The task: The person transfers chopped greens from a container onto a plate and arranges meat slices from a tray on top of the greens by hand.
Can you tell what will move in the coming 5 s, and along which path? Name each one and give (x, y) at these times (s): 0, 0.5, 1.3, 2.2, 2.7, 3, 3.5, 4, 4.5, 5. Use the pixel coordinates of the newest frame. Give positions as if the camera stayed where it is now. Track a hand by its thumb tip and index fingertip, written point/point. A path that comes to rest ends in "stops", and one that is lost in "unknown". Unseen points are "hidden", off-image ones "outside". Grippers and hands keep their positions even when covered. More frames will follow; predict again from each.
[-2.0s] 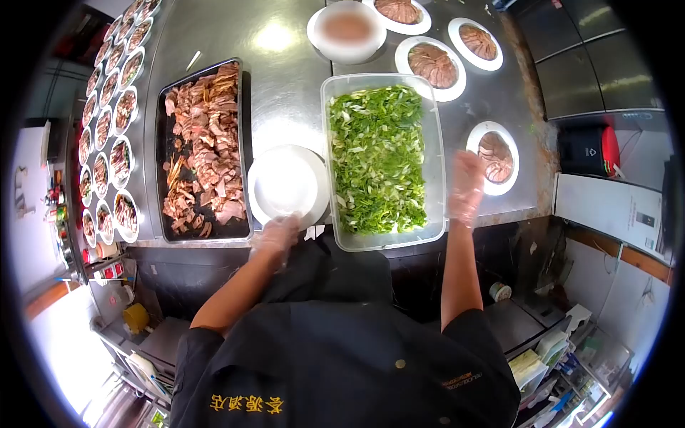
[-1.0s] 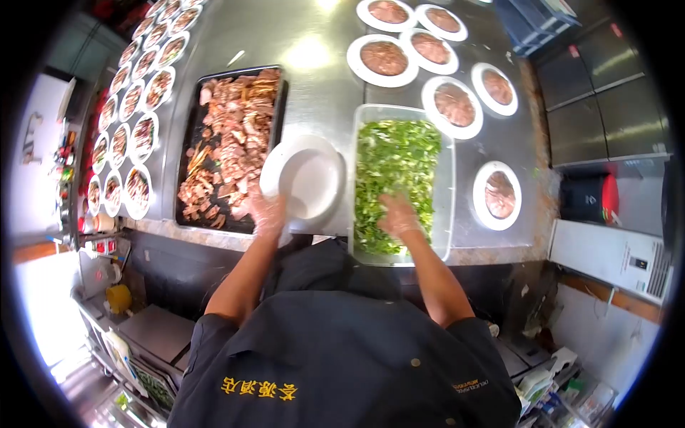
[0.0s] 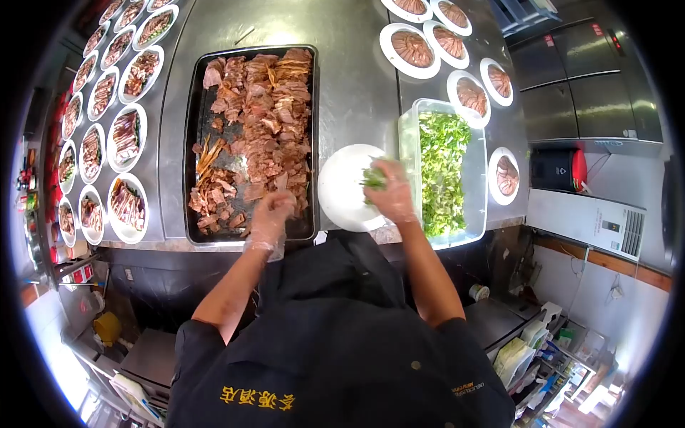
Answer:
handful of chopped greens: (374, 179) (358, 190) (367, 183) (364, 184) (364, 184) (364, 184) (364, 184) (364, 184) (362, 175) (358, 180)
small handful of chopped greens: hidden hidden hidden hidden hidden (439, 213) (458, 207) (404, 193) hidden hidden
left hand: (290, 207)/(290, 198) (285, 211)/(281, 198) (360, 212)/(352, 161) (361, 194)/(364, 172) (308, 196)/(305, 169) (351, 199)/(346, 178) (342, 203)/(342, 165) (348, 201)/(347, 166) (360, 173)/(352, 157) (340, 177)/(341, 168)
right hand: (368, 188)/(373, 165) (427, 208)/(436, 189) (383, 198)/(385, 182) (433, 183)/(435, 175) (436, 211)/(434, 206) (434, 219)/(432, 212) (452, 208)/(456, 204) (406, 198)/(408, 192) (374, 173)/(374, 165) (369, 171)/(372, 160)

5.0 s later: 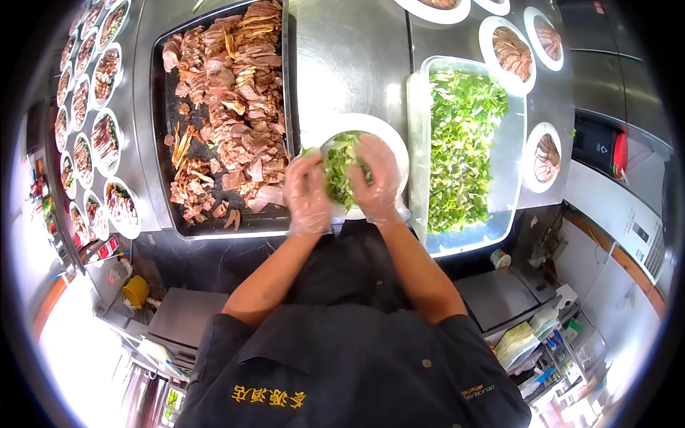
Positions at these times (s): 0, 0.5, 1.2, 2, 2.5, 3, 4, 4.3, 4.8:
thin brown meat slice: hidden hidden hidden (313, 206) (338, 201) (360, 196) (361, 190) (361, 190) hidden
thin brown meat slice: hidden hidden hidden hidden hidden (251, 179) (287, 213) (349, 212) (331, 192)
left hand: (318, 169)/(319, 159) (317, 195)/(316, 168) (193, 195)/(189, 176) (297, 217)/(292, 190) (370, 186)/(385, 160) (257, 192)/(256, 186) (280, 217)/(277, 203) (341, 221)/(348, 216) (329, 201)/(317, 189)
right hand: (355, 163)/(360, 147) (347, 198)/(339, 166) (352, 197)/(341, 176) (314, 212)/(314, 190) (357, 195)/(361, 189) (363, 200)/(371, 192) (302, 215)/(289, 206) (362, 211)/(362, 202) (360, 198)/(369, 197)

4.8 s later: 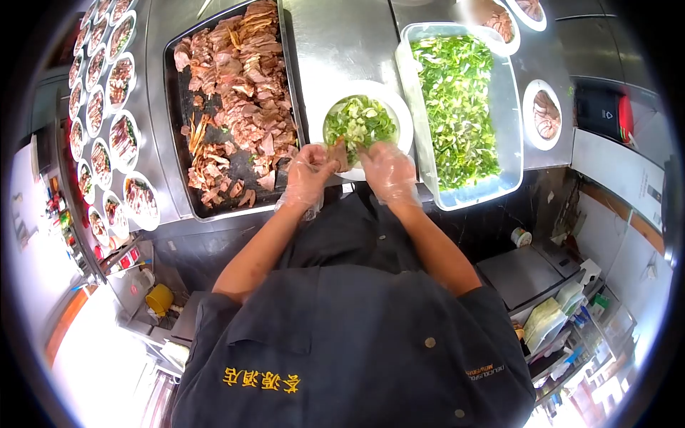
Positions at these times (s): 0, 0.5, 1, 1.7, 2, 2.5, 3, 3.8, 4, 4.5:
thin brown meat slice: (338, 155) (358, 157) (362, 150) (361, 152) (361, 152) (361, 152) (361, 152) (361, 152) hidden hidden
thin brown meat slice: hidden hidden hidden hidden hidden hidden (243, 182) (240, 170) (271, 187) (363, 153)
left hand: (336, 163)/(325, 154) (351, 163)/(353, 153) (354, 158)/(352, 149) (260, 135)/(246, 120) (256, 178)/(254, 161) (248, 165)/(246, 157) (219, 176)/(218, 168) (238, 165)/(249, 158) (253, 161)/(259, 151) (307, 166)/(308, 161)
right hand: (365, 156)/(373, 156) (367, 165)/(373, 152) (373, 155)/(376, 145) (371, 160)/(384, 157) (343, 168)/(350, 165) (264, 160)/(254, 152) (252, 183)/(251, 180) (241, 178)/(245, 166) (289, 178)/(295, 169) (370, 165)/(375, 158)

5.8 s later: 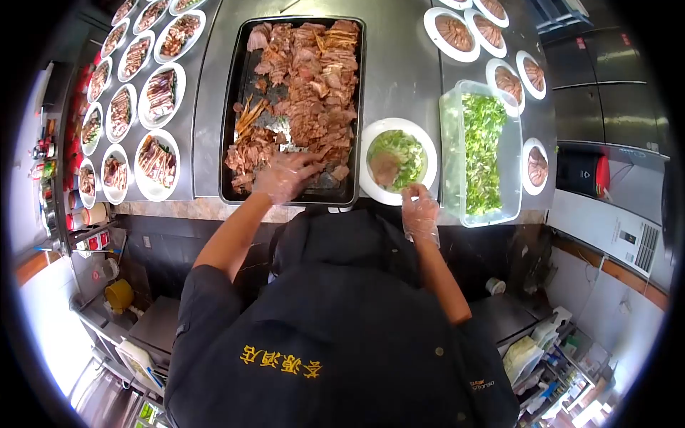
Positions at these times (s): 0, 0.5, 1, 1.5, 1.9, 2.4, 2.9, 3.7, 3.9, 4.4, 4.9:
stack of overlapping meat slices: hidden hidden (328, 126) (327, 129) (316, 136) (298, 163) (294, 167) (292, 168) (292, 169) (291, 160) (297, 160)
left hand: (308, 174)/(320, 162) (316, 144)/(318, 134) (299, 169)/(298, 168) (293, 169)/(291, 167) (292, 162)/(282, 149) (296, 171)/(291, 145) (282, 146)/(284, 138) (243, 152)/(236, 133) (268, 160)/(265, 147) (282, 156)/(292, 143) (264, 150)/(263, 132)
right hand: (405, 189)/(409, 186) (333, 141)/(328, 116) (328, 139)/(326, 113) (333, 141)/(328, 120) (320, 150)/(314, 129) (308, 166)/(302, 146) (307, 159)/(309, 147) (294, 164)/(294, 153) (294, 166)/(296, 153) (292, 162)/(292, 147) (310, 142)/(313, 134)

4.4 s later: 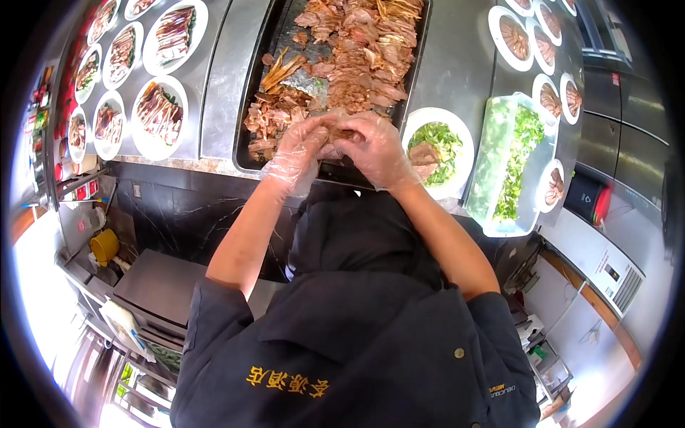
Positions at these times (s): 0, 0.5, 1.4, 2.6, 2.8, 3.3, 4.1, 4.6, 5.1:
stack of overlapping meat slices: (333, 137) (337, 137) (352, 133) (379, 101) (385, 103) (420, 163) (430, 174) stops
left hand: (324, 132)/(336, 117) (299, 118)/(300, 96) (353, 141)/(351, 130) (365, 109)/(360, 86) (372, 116)/(368, 90) (408, 153)/(408, 138) (423, 174)/(418, 166) (424, 174)/(413, 162) (432, 177)/(421, 165)
right hand: (339, 142)/(341, 124) (358, 119)/(360, 109) (358, 153)/(365, 138) (393, 121)/(392, 113) (402, 122)/(398, 115) (436, 177)/(430, 167) (442, 182)/(443, 178) (451, 182)/(450, 177) (452, 183)/(448, 175)

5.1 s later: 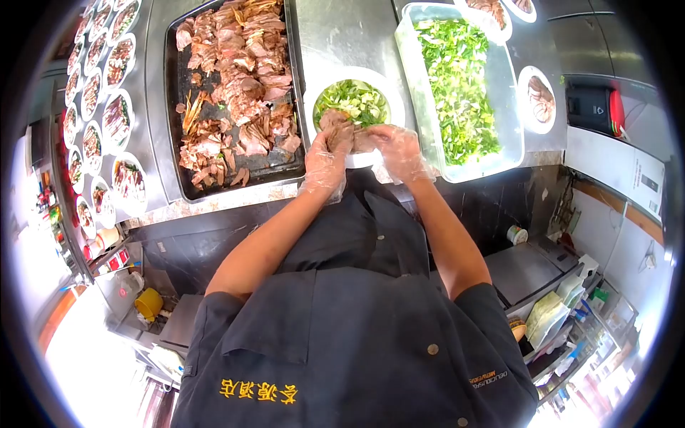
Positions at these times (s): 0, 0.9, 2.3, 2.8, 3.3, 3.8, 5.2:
stack of overlapping meat slices: (349, 138) (340, 136) (388, 134) (375, 146) (365, 134) (343, 88) (339, 84)
left hand: (348, 141)/(337, 133) (319, 143)/(324, 133) (376, 145)/(365, 121) (375, 165)/(353, 143) (344, 146)/(323, 157) (320, 92)/(311, 86) (231, 140)/(236, 132)
right hand: (375, 137)/(370, 130) (365, 140)/(366, 135) (397, 141)/(397, 128) (381, 156)/(375, 146) (379, 136)/(378, 127) (368, 128)/(366, 124) (352, 107)/(369, 94)

